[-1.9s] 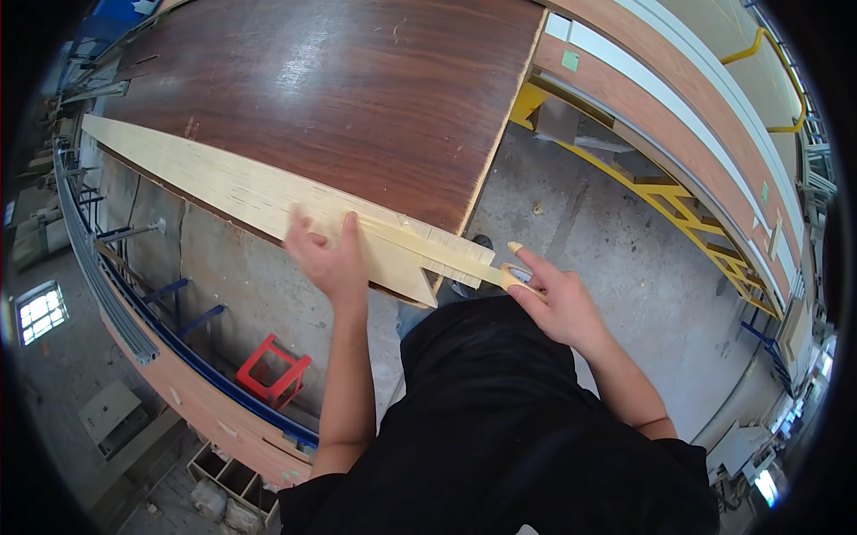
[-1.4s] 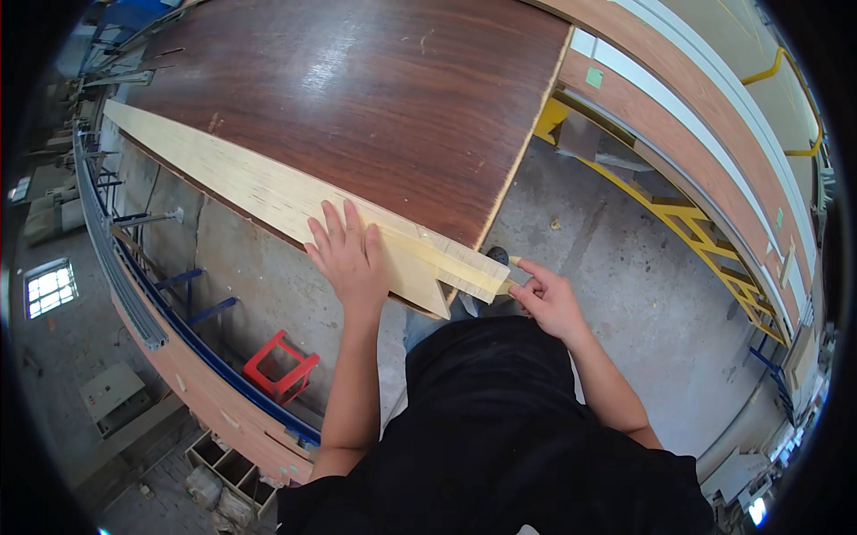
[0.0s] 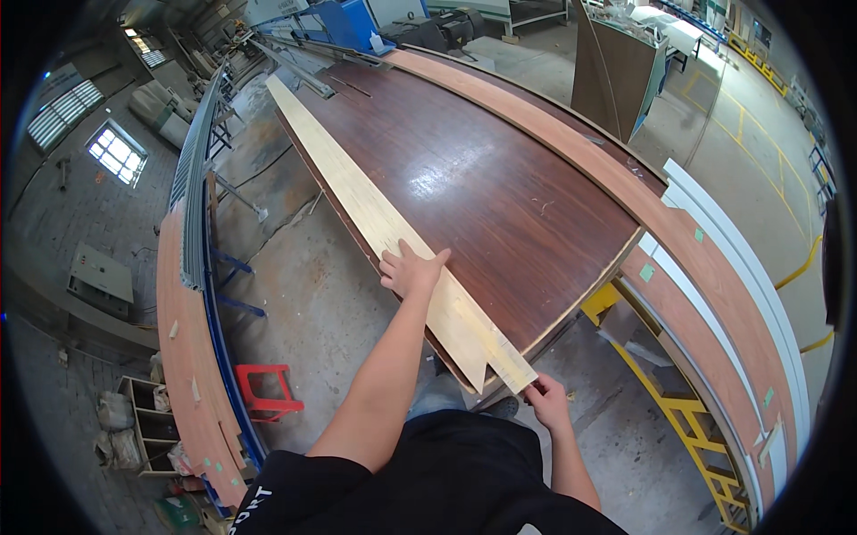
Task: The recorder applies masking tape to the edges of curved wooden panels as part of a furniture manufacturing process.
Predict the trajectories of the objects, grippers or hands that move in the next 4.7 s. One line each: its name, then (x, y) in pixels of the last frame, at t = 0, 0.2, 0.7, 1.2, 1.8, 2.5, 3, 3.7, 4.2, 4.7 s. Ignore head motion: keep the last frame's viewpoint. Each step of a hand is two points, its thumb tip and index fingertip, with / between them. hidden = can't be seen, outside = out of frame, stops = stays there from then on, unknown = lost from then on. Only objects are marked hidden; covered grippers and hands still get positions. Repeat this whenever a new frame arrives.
long wooden panel with a taped, notched end: (379, 225) (377, 217) (388, 211) (430, 230) (476, 263) (487, 249) stops
roll of masking tape: hidden hidden hidden (596, 358) (598, 375) (550, 368) (510, 310) (484, 285) (484, 286) (488, 309)
left hand: (449, 253)/(399, 239) (439, 254)/(389, 240) (452, 247)/(404, 229) (444, 251)/(445, 248) (523, 336)/(522, 328) (535, 357)/(539, 349) (506, 328)/(492, 306) (501, 325)/(477, 311) (492, 314)/(481, 316) (488, 341)/(483, 337)
right hand: (524, 388)/(521, 379) (525, 387)/(522, 384) (536, 389)/(536, 379) (574, 392)/(564, 373) (582, 410)/(573, 392) (570, 391)/(573, 375) (559, 392)/(572, 377) (551, 361)/(586, 359) (519, 338)/(572, 310) (516, 340)/(567, 304)

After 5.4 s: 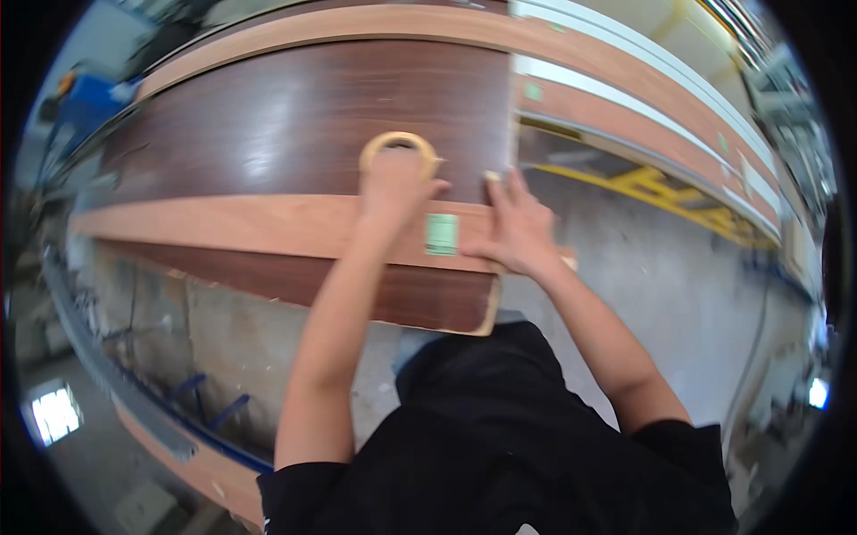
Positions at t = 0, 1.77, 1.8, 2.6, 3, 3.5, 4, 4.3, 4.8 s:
long wooden panel with a taped, notched end: (301, 225) (370, 225) (372, 227) (369, 228) (367, 229) (366, 228) (346, 228) (344, 234) (314, 232)
left hand: (442, 185)/(420, 169) (500, 283)/(504, 254) (498, 282)/(502, 255) (499, 278)/(506, 262) (496, 273)/(503, 265) (499, 276)/(490, 252) (460, 283)/(454, 265) stops
right hand: (473, 251)/(502, 178) (565, 268)/(561, 228) (565, 268)/(560, 228) (554, 265)/(553, 225) (529, 245)/(554, 194) (538, 244)/(554, 192) (501, 275)/(489, 209) (512, 271)/(491, 215) (505, 268)/(483, 211)

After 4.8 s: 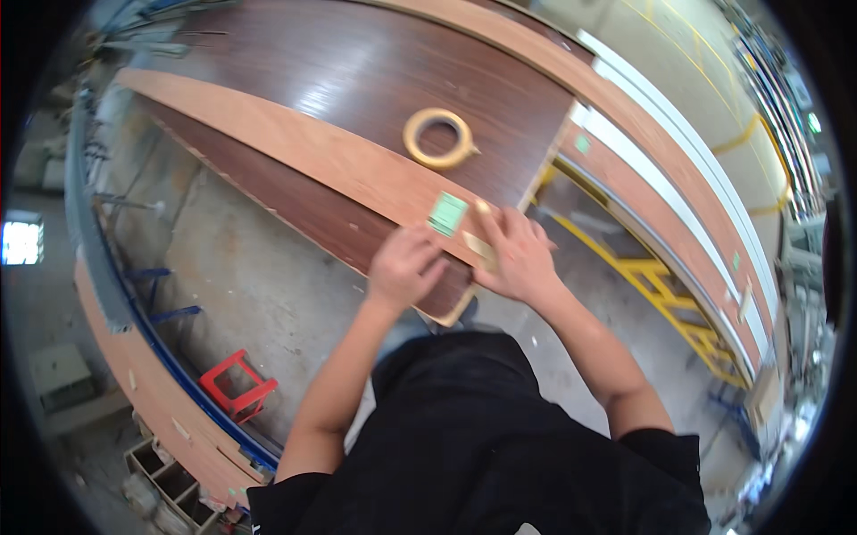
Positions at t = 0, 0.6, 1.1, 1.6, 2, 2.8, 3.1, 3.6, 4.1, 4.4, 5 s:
long wooden panel with a taped, notched end: (335, 155) (281, 140) (235, 167) (208, 162) (227, 190) (212, 392) (228, 473) (243, 526) (215, 502) (200, 486) (171, 413)
left hand: (443, 262)/(440, 246) (446, 262)/(443, 247) (255, 199)/(266, 197) (256, 202)/(266, 199) (273, 236)/(292, 224) (307, 496)/(314, 479) (293, 530)/(297, 521) outside (243, 515)/(248, 509) (202, 485)/(200, 479) (262, 533)/(258, 524)
right hand: (487, 269)/(487, 208) (480, 270)/(489, 206) (466, 349)/(479, 289) (438, 342)/(457, 297) (435, 364)/(459, 363) (491, 518)/(509, 503) outside outside outside (265, 531)/(276, 533) outside

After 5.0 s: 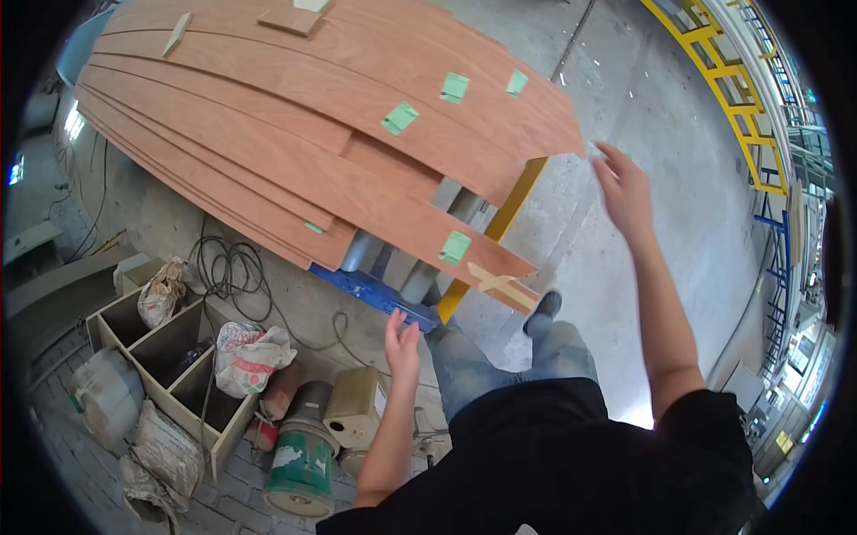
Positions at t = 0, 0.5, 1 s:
left hand: (415, 324)/(397, 308) (442, 286)/(432, 285) (543, 58)/(527, 55)
right hand: (595, 163)/(598, 148) (689, 214)/(686, 208) (721, 73)/(718, 74)

